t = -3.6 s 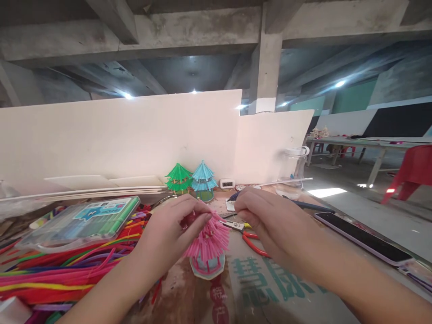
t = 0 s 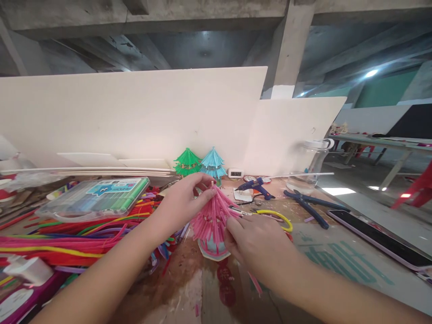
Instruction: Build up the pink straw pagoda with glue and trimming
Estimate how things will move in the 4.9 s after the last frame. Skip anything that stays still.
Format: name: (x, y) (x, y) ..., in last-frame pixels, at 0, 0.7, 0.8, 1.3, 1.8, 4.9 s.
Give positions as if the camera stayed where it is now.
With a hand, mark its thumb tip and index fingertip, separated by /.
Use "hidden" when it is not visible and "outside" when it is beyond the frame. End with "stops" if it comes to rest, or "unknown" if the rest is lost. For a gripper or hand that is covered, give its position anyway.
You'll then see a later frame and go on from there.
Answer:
pink straw pagoda: (213, 221) (214, 221) (215, 221) (214, 218) (219, 220) (222, 216)
red and yellow scissors: (267, 218) (267, 218) (267, 218) (267, 218) (267, 218) (279, 211)
long pink straw piece: (238, 243) (228, 213) (228, 212) (233, 234) (233, 238) (231, 242)
left hand: (215, 188)/(214, 185) (216, 187)/(213, 187) (216, 187)/(213, 186) (215, 186)/(212, 185) (219, 189)/(216, 186) (218, 219)/(223, 198)
right hand: (234, 228)/(236, 239) (229, 220)/(231, 227) (229, 219)/(231, 227) (229, 222)/(228, 226) (226, 224)/(236, 233) (271, 214)/(265, 208)

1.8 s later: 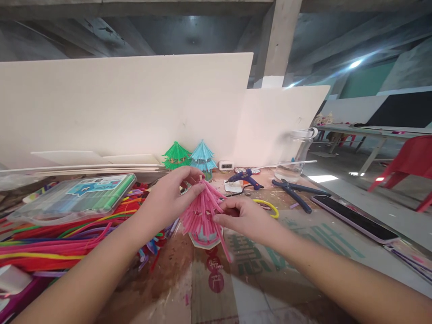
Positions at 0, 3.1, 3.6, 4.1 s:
pink straw pagoda: (204, 214) (209, 210) (205, 201) (191, 200)
red and yellow scissors: (263, 207) (266, 201) (287, 199) hidden
long pink straw piece: (219, 230) (219, 234) (212, 227) (196, 225)
left hand: (204, 183)/(202, 180) (205, 212)/(211, 192) (196, 199)/(203, 182) (189, 193)/(193, 176)
right hand: (213, 218)/(223, 225) (259, 204)/(253, 199) (289, 199)/(270, 202) unknown

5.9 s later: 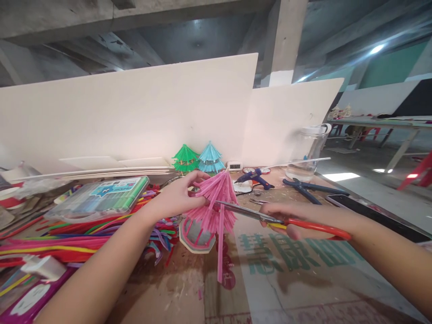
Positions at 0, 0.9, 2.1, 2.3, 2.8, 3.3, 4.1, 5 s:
red and yellow scissors: (280, 221) (275, 223) (278, 223) (277, 224) (275, 224) (278, 209) (262, 215) (287, 217)
long pink straw piece: (221, 245) (223, 248) (224, 250) (224, 250) (218, 251) (218, 295) stops
left hand: (203, 200)/(210, 182) (221, 217)/(219, 177) (215, 212)/(222, 177) (215, 214)/(223, 178) (213, 211)/(222, 176) (211, 200)/(211, 168) (208, 177)/(211, 185) (215, 179)/(217, 186)
right hand: (279, 230)/(272, 231) (273, 236)/(265, 230) (278, 237)/(267, 233) (277, 238)/(268, 233) (270, 233)/(263, 234) (270, 217)/(263, 216) (259, 208)/(257, 208) (230, 217)/(217, 214)

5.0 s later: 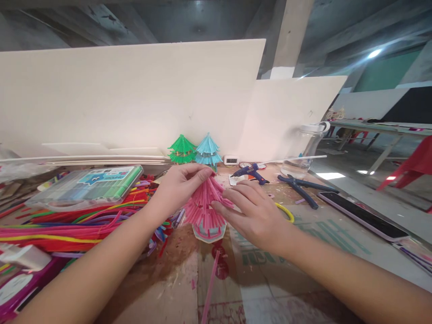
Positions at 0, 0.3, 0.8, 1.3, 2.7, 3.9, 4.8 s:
pink straw pagoda: (207, 207) (206, 208) (208, 207) (209, 207) (208, 205) (215, 194) (211, 196)
left hand: (214, 170)/(215, 177) (213, 180)/(214, 176) (212, 190)/(215, 177) (213, 190)/(215, 176) (194, 158)/(191, 171) (210, 173)/(201, 162) (210, 172)/(209, 165)
right hand: (227, 210)/(214, 206) (226, 212)/(217, 208) (229, 206)/(221, 201) (231, 207)/(218, 200) (241, 187)/(237, 192) unknown

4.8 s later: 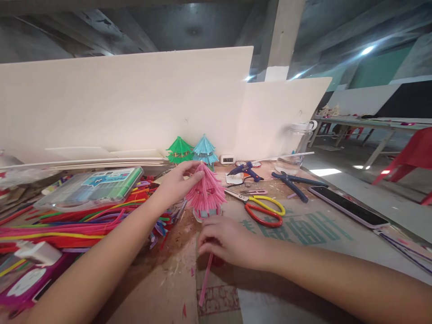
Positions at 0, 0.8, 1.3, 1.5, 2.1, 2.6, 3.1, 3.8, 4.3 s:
pink straw pagoda: (206, 193) (204, 193) (205, 193) (205, 193) (205, 194) (210, 200) (216, 199) (218, 193) (218, 195)
long pink straw piece: (206, 278) (190, 260) stops
left hand: (205, 172)/(204, 165) (206, 172)/(205, 167) (205, 171)/(203, 165) (205, 170)/(202, 166) (200, 169)/(203, 168) (194, 197)/(192, 184) (204, 198)/(206, 192) (209, 187)/(209, 188) (204, 194)/(205, 183)
right hand: (199, 249)/(201, 252) (216, 265)/(222, 275) (261, 250)/(279, 266) (241, 239)/(260, 255) (223, 211)/(219, 202) (222, 213)/(218, 212) (227, 212)/(227, 212) (228, 210)/(231, 212) (232, 207)/(231, 209)

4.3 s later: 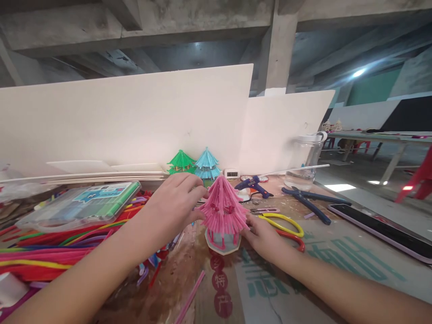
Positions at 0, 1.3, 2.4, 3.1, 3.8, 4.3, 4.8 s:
pink straw pagoda: (222, 213) (222, 213) (222, 214) (220, 214) (217, 214) stops
left hand: (206, 213)/(206, 199) (207, 209)/(206, 202) (216, 213)/(219, 213) (208, 208)/(217, 203) (212, 197)/(214, 203) (198, 184)/(199, 194) (187, 177)/(183, 180)
right hand: (240, 229)/(239, 231) (239, 229)/(237, 232) (233, 238)/(232, 240) (233, 229)/(240, 230) (230, 233)/(230, 223) (230, 236)/(232, 235) (228, 239)/(235, 236)

